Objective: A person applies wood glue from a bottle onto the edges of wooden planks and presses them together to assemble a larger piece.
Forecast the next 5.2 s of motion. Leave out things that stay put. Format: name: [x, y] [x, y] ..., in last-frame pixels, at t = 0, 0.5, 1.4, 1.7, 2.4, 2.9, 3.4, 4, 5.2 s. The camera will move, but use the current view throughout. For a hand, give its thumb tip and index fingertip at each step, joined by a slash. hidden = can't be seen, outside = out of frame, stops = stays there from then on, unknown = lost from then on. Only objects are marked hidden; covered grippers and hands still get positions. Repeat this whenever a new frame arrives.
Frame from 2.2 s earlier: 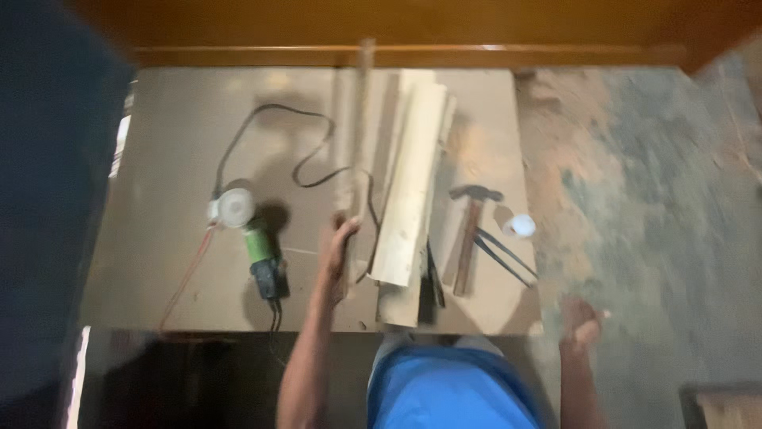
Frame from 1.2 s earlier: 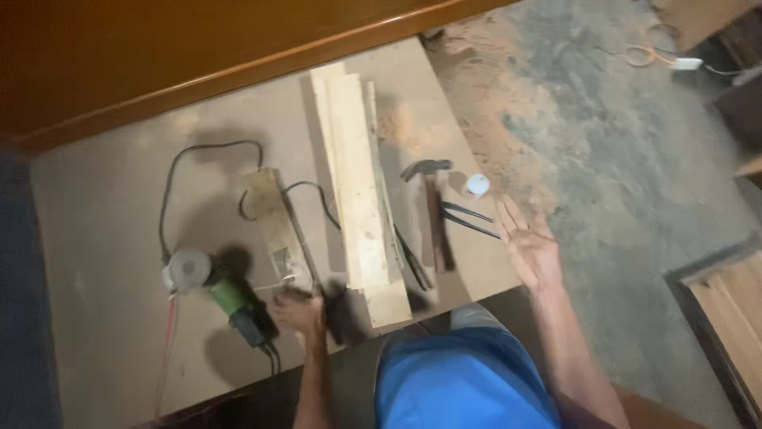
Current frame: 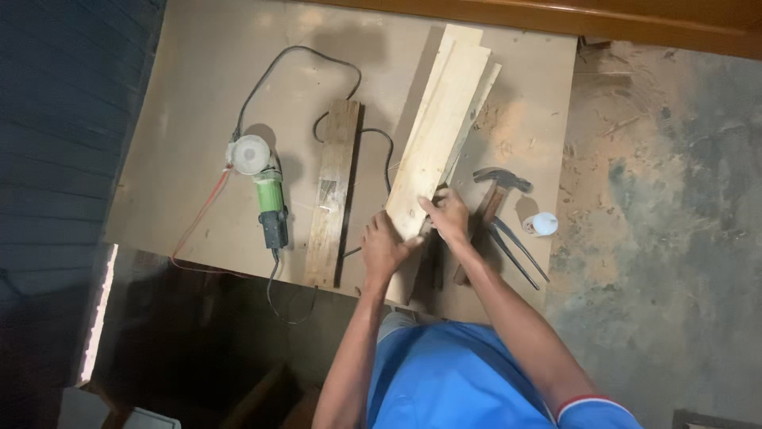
pale wooden plank: [438, 143] [438, 146] [335, 167] [333, 177] stops
plank with one pale and one brown face: [450, 50] [450, 50] [450, 50] [432, 134] stops
left hand: [419, 241]/[387, 214] [421, 250]/[384, 212] [340, 249]/[311, 236] [402, 217]/[377, 196] [430, 226]/[389, 202] [423, 228]/[387, 207] [427, 229]/[387, 204] [423, 235]/[398, 197] [420, 225]/[404, 191]
right hand: [420, 198]/[435, 194] [442, 191]/[434, 202] [437, 256]/[438, 246] [447, 252]/[450, 241] [497, 134]/[502, 103] [502, 151]/[509, 146] [417, 184]/[418, 184] [415, 189]/[413, 188] [430, 195]/[432, 191]

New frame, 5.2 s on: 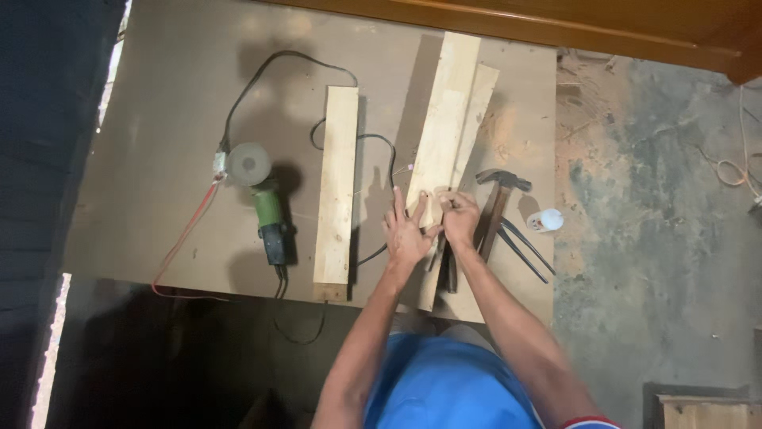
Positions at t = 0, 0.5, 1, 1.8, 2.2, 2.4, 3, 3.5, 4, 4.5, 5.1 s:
plank with one pale and one brown face: [442, 135] [442, 134] [443, 135] [443, 136] [445, 135] [444, 134] [446, 131] [448, 125] [454, 119] [449, 127] [446, 131]
left hand: [441, 226]/[423, 193] [436, 229]/[427, 193] [436, 229]/[413, 190] [434, 230]/[424, 195] [431, 228]/[410, 192] [440, 228]/[413, 195] [445, 225]/[427, 189] [444, 223]/[418, 190] [446, 221]/[420, 185] [449, 227]/[399, 186] [442, 228]/[427, 187]
right hand: [443, 196]/[443, 192] [442, 207]/[438, 191] [438, 215]/[428, 192] [436, 221]/[429, 198] [432, 215]/[424, 196] [445, 199]/[439, 177] [463, 189]/[465, 193] [505, 143]/[514, 136] [523, 167]/[523, 168] [437, 190]/[439, 188] [445, 204]/[439, 190]

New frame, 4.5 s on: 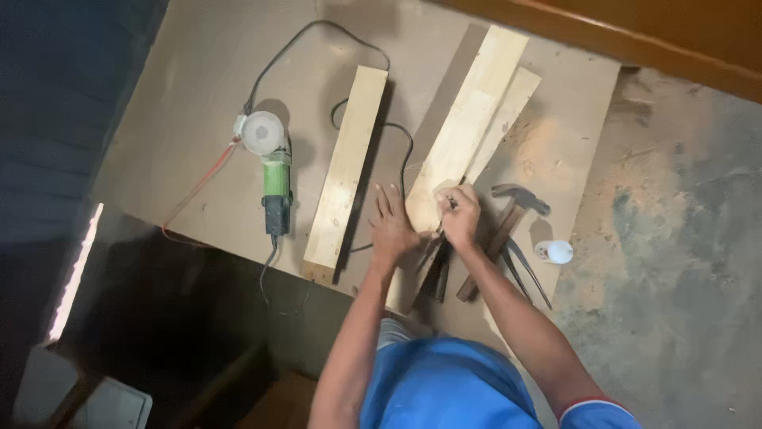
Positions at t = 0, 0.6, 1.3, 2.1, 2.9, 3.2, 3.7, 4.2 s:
white glue bottle: [554, 251] [554, 251] [554, 251] [561, 248] [459, 225] [462, 224] [463, 219] [458, 219]
left hand: [439, 237]/[398, 183] [431, 236]/[424, 191] [438, 236]/[417, 182] [438, 238]/[405, 184] [432, 245]/[402, 202] stops
right hand: [440, 194]/[441, 194] [441, 211]/[439, 195] [457, 277]/[467, 259] [546, 243]/[578, 245] [462, 224]/[466, 215] [468, 213]/[475, 217] [472, 207]/[477, 218] [467, 206]/[470, 216]

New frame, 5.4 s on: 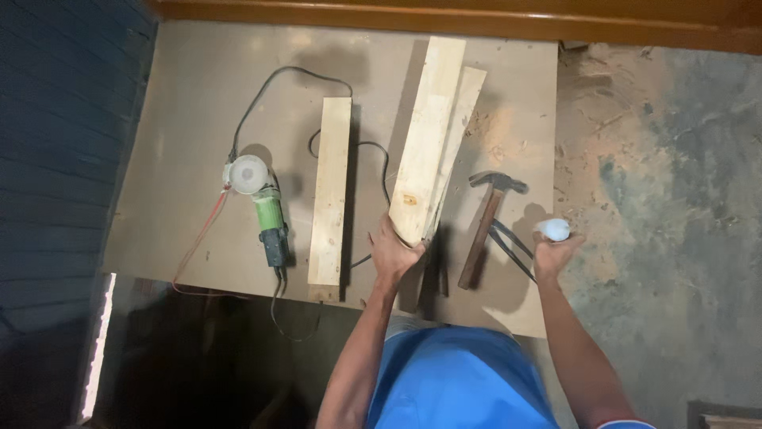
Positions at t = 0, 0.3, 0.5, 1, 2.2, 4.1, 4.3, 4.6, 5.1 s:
plank with one pale and one brown face: [427, 141] [429, 140] [428, 144] [424, 147] [416, 209] [426, 171] [429, 164] [432, 163] [422, 171]
left hand: [421, 246]/[389, 210] [421, 247]/[390, 211] [425, 246]/[389, 211] [421, 251]/[386, 221] [364, 303]/[391, 281] [392, 269]/[387, 269] [393, 269]/[377, 272] [400, 264]/[369, 258] [425, 277]/[380, 232]
right hand: [536, 232]/[568, 231] [530, 232]/[562, 229] [535, 234]/[568, 230] [536, 248]/[544, 248] [426, 238]/[425, 237] [506, 132]/[500, 128] [484, 144]/[484, 141] [425, 219]/[423, 216] [410, 227]/[407, 223]

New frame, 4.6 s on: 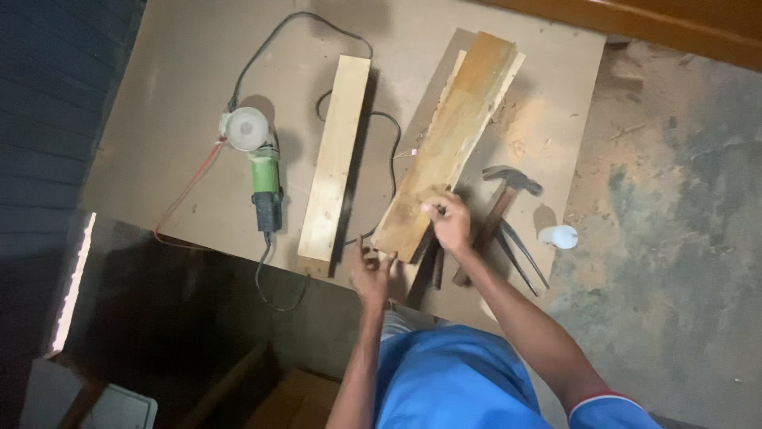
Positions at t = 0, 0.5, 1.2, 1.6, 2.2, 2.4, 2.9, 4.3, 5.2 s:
white glue bottle: [560, 237] [560, 237] [560, 237] [560, 237] [560, 237] [560, 237] [560, 237] [452, 237] [442, 233]
left hand: [393, 251]/[361, 239] [418, 269]/[378, 215] [410, 262]/[392, 203] [405, 258]/[404, 205] [406, 261]/[407, 205] [412, 264]/[413, 212] [414, 268]/[405, 206] [413, 261]/[381, 217] [412, 265]/[381, 218]
right hand: [427, 207]/[425, 204] [410, 214]/[407, 209] [422, 231]/[409, 209] [418, 239]/[407, 215] [418, 248]/[426, 215] [433, 256]/[443, 228] [512, 285]/[531, 277] [448, 249]/[464, 232] [440, 232]/[444, 237]

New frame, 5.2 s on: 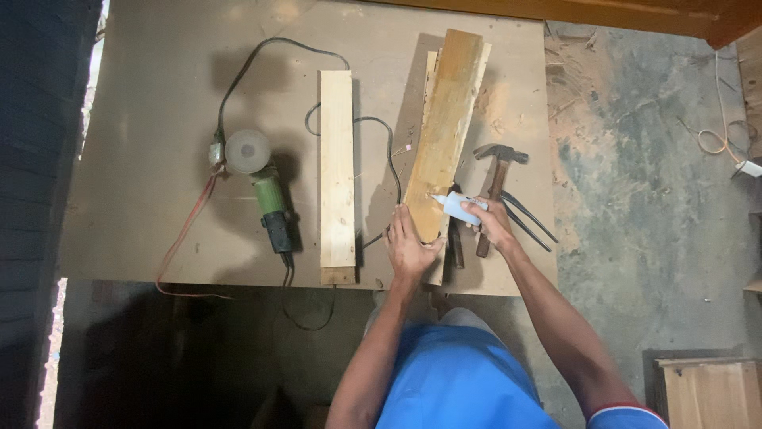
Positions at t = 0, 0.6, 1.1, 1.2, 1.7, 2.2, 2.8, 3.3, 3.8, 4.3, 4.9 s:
plank with one pale and one brown face: [443, 136] [444, 134] [443, 131] [443, 130] [438, 125] [377, 130] [339, 160] stops
pale plank with rough edges: [479, 77] [479, 77] [479, 77] [479, 77] [479, 77] [479, 77] [479, 77] [479, 77] [475, 106] [468, 123] [451, 133]
white glue bottle: [461, 207] [468, 203] [548, 193] [554, 194] [543, 196] stops
left hand: [443, 242]/[403, 205] [448, 243]/[403, 203] [438, 233]/[403, 204] [439, 232]/[404, 205] [440, 231]/[403, 207] [395, 230]/[371, 217] [367, 247]/[326, 235] [407, 216]/[362, 196] [445, 233]/[399, 210] [457, 239]/[411, 213] [434, 212]/[416, 182]
right hand: [462, 204]/[464, 210] [467, 204]/[467, 200] [534, 199]/[550, 191] [538, 196]/[559, 192] [527, 204]/[547, 199] [531, 202]/[558, 187] [583, 151]/[596, 135] [502, 117]/[504, 86] [492, 129]/[495, 118] [455, 155]/[452, 155] [428, 174]/[430, 175]

